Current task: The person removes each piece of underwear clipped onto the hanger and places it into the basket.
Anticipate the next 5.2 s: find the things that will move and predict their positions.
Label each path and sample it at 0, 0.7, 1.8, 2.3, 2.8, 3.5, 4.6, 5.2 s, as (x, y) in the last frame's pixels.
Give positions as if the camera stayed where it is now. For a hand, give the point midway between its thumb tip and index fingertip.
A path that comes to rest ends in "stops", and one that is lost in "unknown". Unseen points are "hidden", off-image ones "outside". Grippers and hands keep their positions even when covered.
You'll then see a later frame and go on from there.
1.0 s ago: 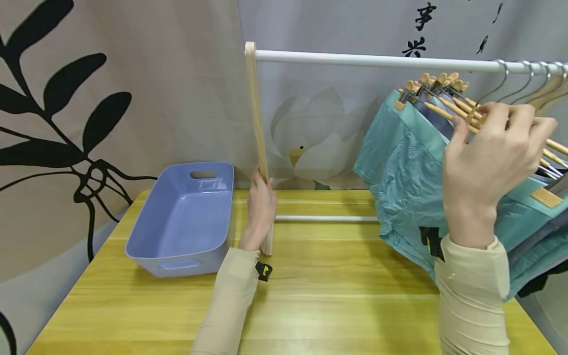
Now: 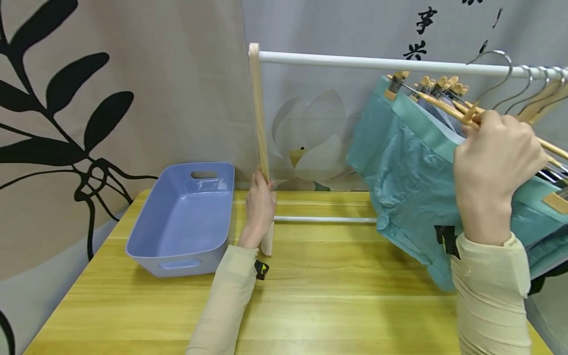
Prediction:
wooden clip hanger: (467, 120) (405, 154) (354, 188) (352, 190) (351, 190) (347, 189) (333, 196) (333, 202)
teal boxer briefs: (426, 187) (381, 214) (333, 237) (329, 238) (326, 238) (322, 240) (361, 285) (363, 286)
left hand: (261, 174) (271, 151) (277, 165) (274, 168) (272, 167) (268, 166) (317, 192) (311, 198)
right hand: (472, 117) (404, 151) (352, 184) (350, 186) (348, 186) (344, 187) (331, 195) (347, 197)

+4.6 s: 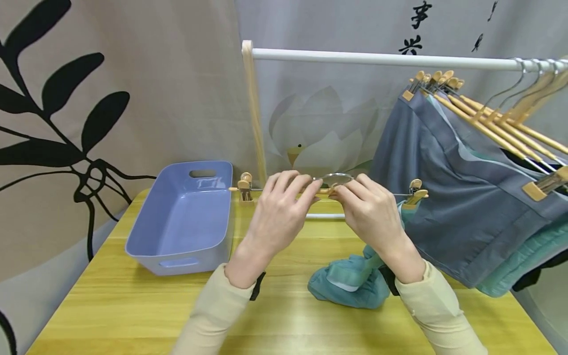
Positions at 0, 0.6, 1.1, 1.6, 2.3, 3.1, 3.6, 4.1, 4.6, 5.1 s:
wooden clip hanger: (328, 192) (328, 198) (308, 194) (308, 195) (307, 194) (308, 194) (307, 195) (307, 195) (321, 199) (342, 185)
teal boxer briefs: (357, 280) (359, 281) (365, 272) (364, 272) (365, 273) (366, 273) (365, 273) (359, 278) stops
left hand: (313, 188) (307, 195) (292, 193) (290, 193) (289, 194) (291, 195) (291, 195) (290, 195) (302, 199) (356, 244)
right hand: (327, 191) (342, 194) (384, 182) (383, 184) (382, 182) (383, 180) (384, 179) (382, 174) (341, 195) (367, 186)

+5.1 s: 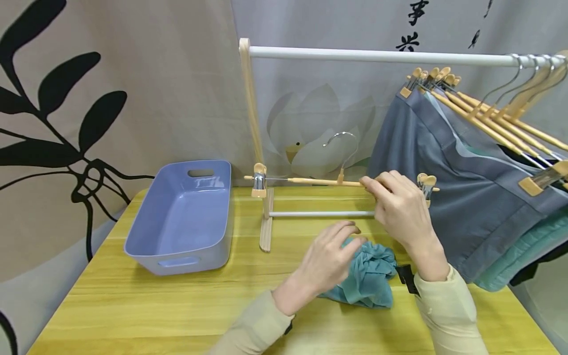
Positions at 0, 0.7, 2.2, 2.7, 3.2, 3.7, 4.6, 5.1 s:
wooden clip hanger: (340, 182) (361, 165) (369, 114) (355, 102) (338, 107) (333, 105) (319, 111) (310, 112)
teal boxer briefs: (364, 275) (368, 276) (194, 199) (183, 209) (183, 214) (187, 233) stops
left hand: (355, 241) (359, 283) (182, 184) (169, 194) (170, 199) (184, 207) (257, 169) (258, 165)
right hand: (365, 183) (382, 166) (396, 116) (383, 104) (367, 111) (364, 110) (349, 117) (337, 116)

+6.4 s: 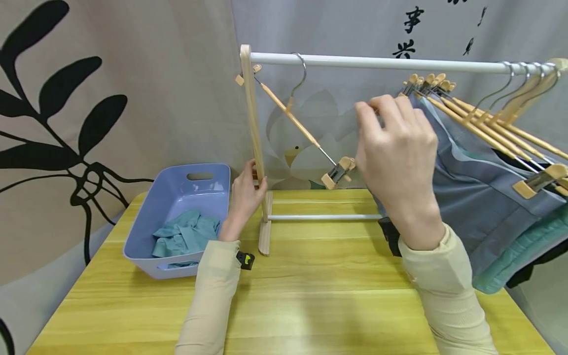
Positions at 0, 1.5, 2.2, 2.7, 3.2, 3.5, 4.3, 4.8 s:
wooden clip hanger: (466, 124) (464, 117) (458, 118) (444, 124) (432, 127) (423, 131) (391, 152) (380, 163)
gray-blue boxer briefs: (457, 201) (437, 195) (427, 195) (417, 195) (406, 198) (399, 200) (381, 213) (369, 220)
right hand: (360, 108) (478, 120) (472, 120) (457, 125) (442, 127) (434, 133) (403, 152) (390, 162)

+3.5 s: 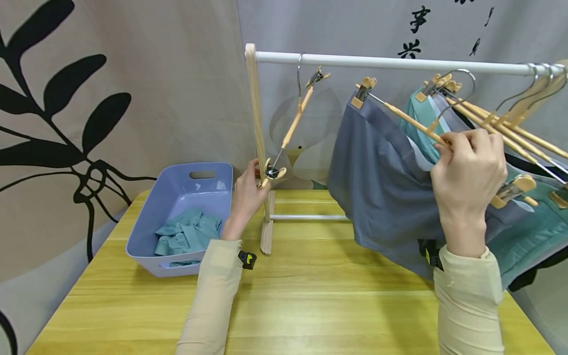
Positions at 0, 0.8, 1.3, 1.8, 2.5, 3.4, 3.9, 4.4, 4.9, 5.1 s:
wooden clip hanger: (429, 132) (396, 153) (385, 164) (370, 176) (360, 185) (356, 188) stops
gray-blue boxer briefs: (404, 201) (386, 214) (373, 221) (359, 229) (348, 236) (341, 239) stops
left hand: (260, 171) (261, 176) (260, 168) (261, 161) (282, 170) (277, 177) stops
right hand: (440, 134) (408, 153) (394, 163) (380, 173) (368, 182) (364, 184) stops

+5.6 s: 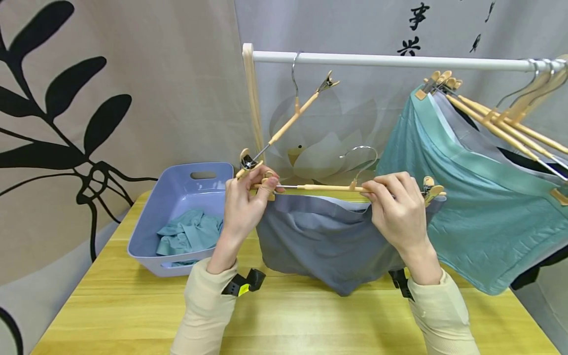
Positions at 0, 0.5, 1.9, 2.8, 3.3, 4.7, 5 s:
wooden clip hanger: (351, 188) (351, 190) (332, 204) (321, 200) (320, 201) (320, 200) (319, 196)
gray-blue boxer briefs: (337, 242) (373, 264) (372, 271) (376, 262) (375, 262) (366, 285) (366, 285)
left hand: (274, 179) (273, 179) (305, 199) (293, 198) stops
right hand: (361, 184) (359, 186) (347, 202) (386, 193) (387, 193) (389, 191) (382, 181)

